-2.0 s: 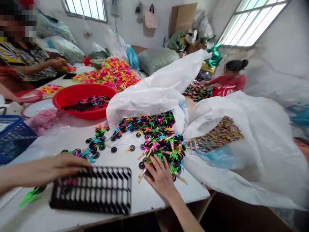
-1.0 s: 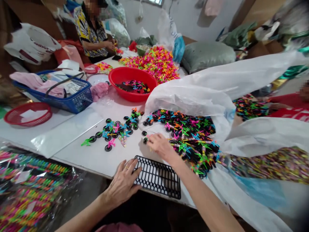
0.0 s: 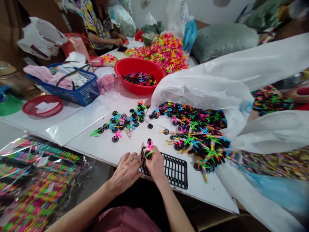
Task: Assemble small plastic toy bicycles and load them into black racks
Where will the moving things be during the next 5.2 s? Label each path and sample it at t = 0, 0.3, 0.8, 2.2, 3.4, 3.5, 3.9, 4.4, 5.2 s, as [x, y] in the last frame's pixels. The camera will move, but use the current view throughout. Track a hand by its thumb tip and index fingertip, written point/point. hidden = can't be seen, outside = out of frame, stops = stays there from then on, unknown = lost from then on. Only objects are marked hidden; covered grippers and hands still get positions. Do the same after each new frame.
black plastic slotted rack: [164, 168] [163, 167] [163, 163] [166, 162] [169, 168] [169, 168] [167, 167] [169, 168] [171, 170]
green and pink toy bicycle: [149, 149] [145, 147] [146, 144] [146, 144] [146, 144] [146, 144] [147, 143] [150, 142] [151, 144]
left hand: [142, 170]/[145, 161] [142, 167]/[144, 161] [142, 168]/[144, 161] [139, 163]/[144, 157] [147, 145]/[143, 131] [149, 151]/[148, 134] [145, 154]/[151, 135] [151, 147]/[152, 148] [151, 149]/[157, 145]
right hand: [147, 150]/[146, 149] [155, 147]/[151, 144] [170, 135]/[168, 133] [145, 163]/[141, 160] [172, 146]/[167, 142] [178, 139]/[173, 138] [163, 144]/[159, 143] [163, 140]/[163, 141] [151, 153]/[149, 148]

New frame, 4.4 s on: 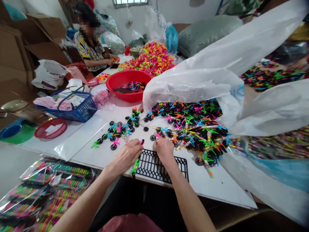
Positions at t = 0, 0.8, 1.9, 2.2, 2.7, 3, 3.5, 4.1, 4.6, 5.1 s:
black plastic slotted rack: [161, 167] [162, 169] [160, 161] [160, 159] [158, 165] [158, 162] [159, 162] [158, 160] [157, 163] [152, 159]
green and pink toy bicycle: [141, 144] [142, 147] hidden hidden [136, 146] hidden hidden hidden [135, 144] [136, 144]
yellow and pink toy bicycle: hidden [145, 150] hidden hidden [140, 146] hidden hidden hidden [139, 143] [139, 144]
blue and green toy bicycle: hidden [159, 131] [142, 161] [137, 158] [133, 163] stops
orange and yellow toy bicycle: hidden hidden [167, 139] [167, 139] [164, 138] [158, 140] [155, 143] [143, 141] [142, 142] [142, 144]
pink and green toy bicycle: hidden hidden hidden hidden hidden hidden hidden hidden [168, 119] [151, 142]
left hand: [141, 149]/[143, 150] [142, 151]/[147, 146] [140, 146]/[144, 146] [140, 145]/[145, 144] [130, 146]/[134, 143] [145, 146]/[147, 145] [142, 145]/[147, 145] [145, 147]/[147, 146] [141, 152]/[145, 149] [128, 148]/[127, 138]
right hand: [157, 141]/[158, 143] [147, 156]/[144, 151] [143, 167]/[141, 167] [142, 166]/[139, 165] [167, 140]/[162, 140] [160, 146]/[157, 145] [152, 146]/[152, 146] [146, 149]/[145, 149] [170, 117]/[170, 117] [156, 146]/[158, 145]

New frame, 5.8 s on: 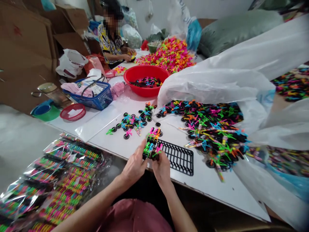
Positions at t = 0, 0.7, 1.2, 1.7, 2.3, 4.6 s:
green toy bicycle: [146, 150] [153, 147] [154, 145] [154, 147] [153, 146] [147, 152]
blue and green toy bicycle: [151, 151] [156, 149] [157, 147] [157, 149] [156, 148] [151, 152]
pink toy bicycle: hidden hidden [175, 128] [177, 132] [166, 126] hidden
left hand: [146, 159]/[146, 139] [152, 160]/[160, 161] [154, 160]/[160, 160] [155, 162]/[161, 160] [155, 160]/[160, 159] [161, 137]/[166, 136]
right hand: [155, 156]/[153, 156] [177, 146]/[173, 143] [177, 136]/[173, 136] [174, 135]/[177, 138] [201, 128]/[201, 129] unknown

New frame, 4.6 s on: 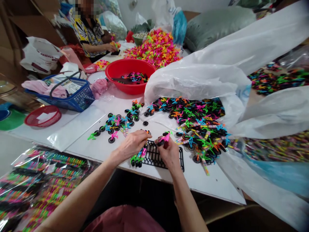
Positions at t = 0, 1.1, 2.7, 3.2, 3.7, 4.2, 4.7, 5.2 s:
pink toy bicycle: hidden [151, 139] [145, 141] stops
orange and blue toy bicycle: hidden hidden [158, 132] [160, 129] [153, 142] [145, 158] stops

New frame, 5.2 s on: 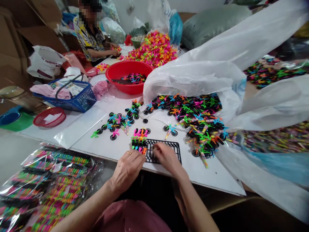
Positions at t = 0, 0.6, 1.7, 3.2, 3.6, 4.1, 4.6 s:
black plastic slotted rack: [157, 151] [155, 153] [159, 158] [154, 141] [153, 138] [155, 140] [153, 145]
pink and green toy bicycle: [141, 149] [137, 156] hidden hidden hidden hidden hidden
orange and blue toy bicycle: [144, 151] [142, 156] [142, 156] [142, 156] [144, 148] [146, 140] [142, 142]
blue toy bicycle: [170, 130] [158, 138] [151, 141] hidden [145, 129] stops
green and pink toy bicycle: hidden hidden hidden [156, 145] [147, 146] [149, 146] [145, 145]
left hand: [144, 162]/[147, 159] [139, 138]/[141, 135] [151, 143]/[154, 141] [147, 128]/[148, 129] [147, 151]/[149, 144] [149, 150]/[152, 146] [143, 153]/[148, 152]
right hand: [155, 149]/[154, 149] [156, 143]/[156, 142] [151, 146]/[149, 144] [149, 146]/[145, 145] [149, 152]/[144, 149] [148, 153]/[145, 148] [213, 119]/[207, 119]

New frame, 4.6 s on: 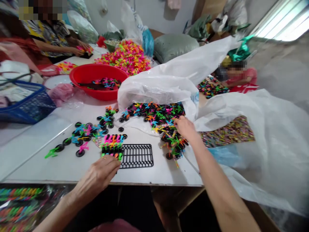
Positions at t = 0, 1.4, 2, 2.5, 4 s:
black plastic slotted rack: [129, 156] [130, 157] [133, 155] [131, 158] [130, 147]
green and pink toy bicycle: [120, 157] [118, 163] [118, 163] [118, 163] hidden
blue and orange toy bicycle: [176, 121] [128, 142] [128, 143] [126, 140] [124, 135]
left hand: [118, 167]/[123, 164] [123, 144]/[129, 142] [129, 146]/[131, 141] [127, 146]/[129, 147] [129, 159]/[130, 152]
right hand: [181, 125]/[177, 124] [127, 149]/[126, 147] [129, 150]/[126, 148] [165, 122]/[163, 125] [128, 160]/[124, 158]

